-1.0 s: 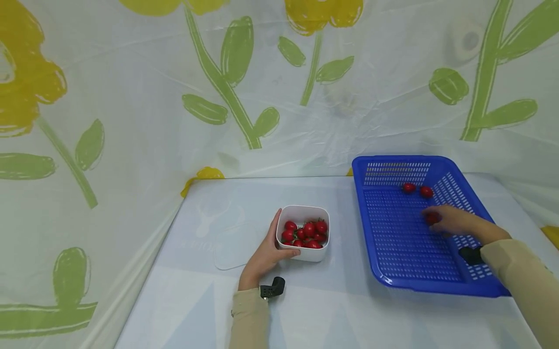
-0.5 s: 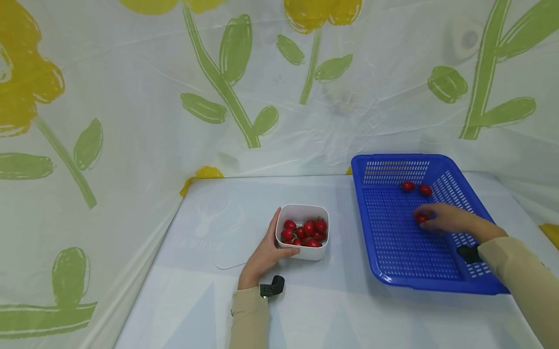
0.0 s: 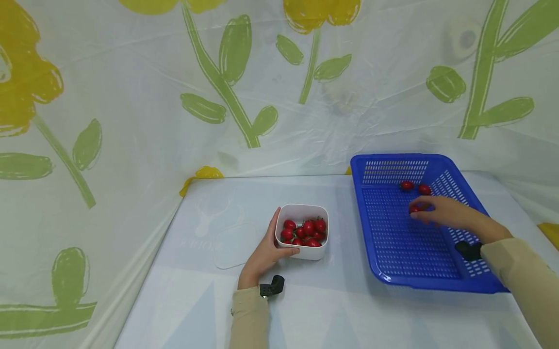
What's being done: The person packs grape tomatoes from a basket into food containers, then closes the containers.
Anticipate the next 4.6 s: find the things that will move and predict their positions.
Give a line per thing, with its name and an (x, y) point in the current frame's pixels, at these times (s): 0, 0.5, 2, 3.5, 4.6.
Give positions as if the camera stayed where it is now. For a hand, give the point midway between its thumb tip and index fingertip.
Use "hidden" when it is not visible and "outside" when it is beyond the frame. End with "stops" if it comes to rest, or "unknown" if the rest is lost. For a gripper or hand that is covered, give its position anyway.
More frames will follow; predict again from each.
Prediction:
red grape tomato: (414, 208) (405, 206) (355, 210) (304, 231) (301, 236)
right hand: (410, 213) (402, 208) (354, 210) (300, 232) (301, 234)

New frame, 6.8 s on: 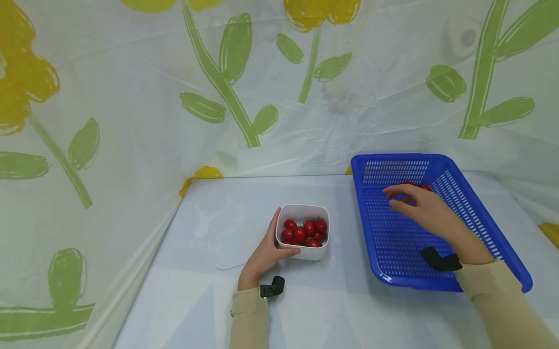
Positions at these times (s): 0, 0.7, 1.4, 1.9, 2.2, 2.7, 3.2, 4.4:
red grape tomato: (425, 188) (425, 188) (420, 185) (416, 191) (417, 193) (417, 193) (415, 192) (389, 191)
right hand: (386, 199) (415, 187) (417, 187) (412, 196) (414, 200) (413, 197) (411, 196) (385, 190)

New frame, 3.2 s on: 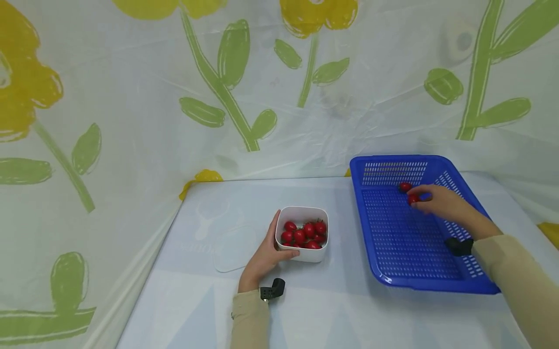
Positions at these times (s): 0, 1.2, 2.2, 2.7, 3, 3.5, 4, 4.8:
red grape tomato: (413, 199) (386, 199) (342, 210) (323, 215) (310, 219) (305, 220) (296, 221) (296, 222)
right hand: (410, 201) (383, 196) (341, 209) (319, 216) (306, 221) (300, 223) (304, 222) (311, 222)

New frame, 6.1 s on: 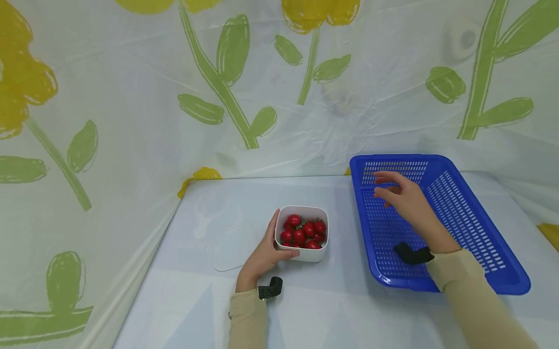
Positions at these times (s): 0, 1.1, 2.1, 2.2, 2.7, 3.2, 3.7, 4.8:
red grape tomato: hidden (405, 186) (398, 191) (396, 188) (386, 186) (365, 188) (341, 201) (296, 227)
right hand: (373, 181) (407, 187) (394, 193) (391, 190) (382, 189) (360, 189) (336, 200) (292, 228)

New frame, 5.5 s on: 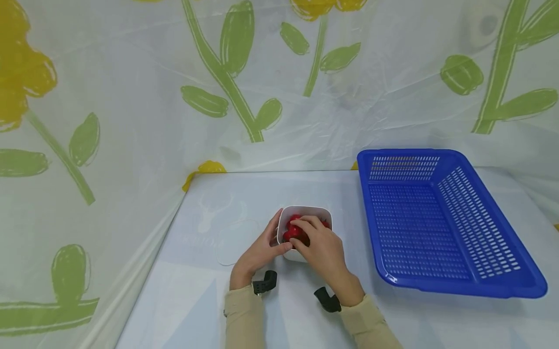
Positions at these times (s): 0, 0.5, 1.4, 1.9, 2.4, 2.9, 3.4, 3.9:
translucent plastic container lid: (241, 242) (241, 242) (241, 242) (240, 241) (230, 237) (249, 219) (292, 213) (302, 225)
left hand: (286, 227) (273, 221) (223, 230) (218, 233) (207, 220) (223, 214) (265, 218) (277, 227)
right hand: (290, 234) (288, 231) (246, 252) (251, 246) (242, 245) (266, 226) (319, 213) (331, 217)

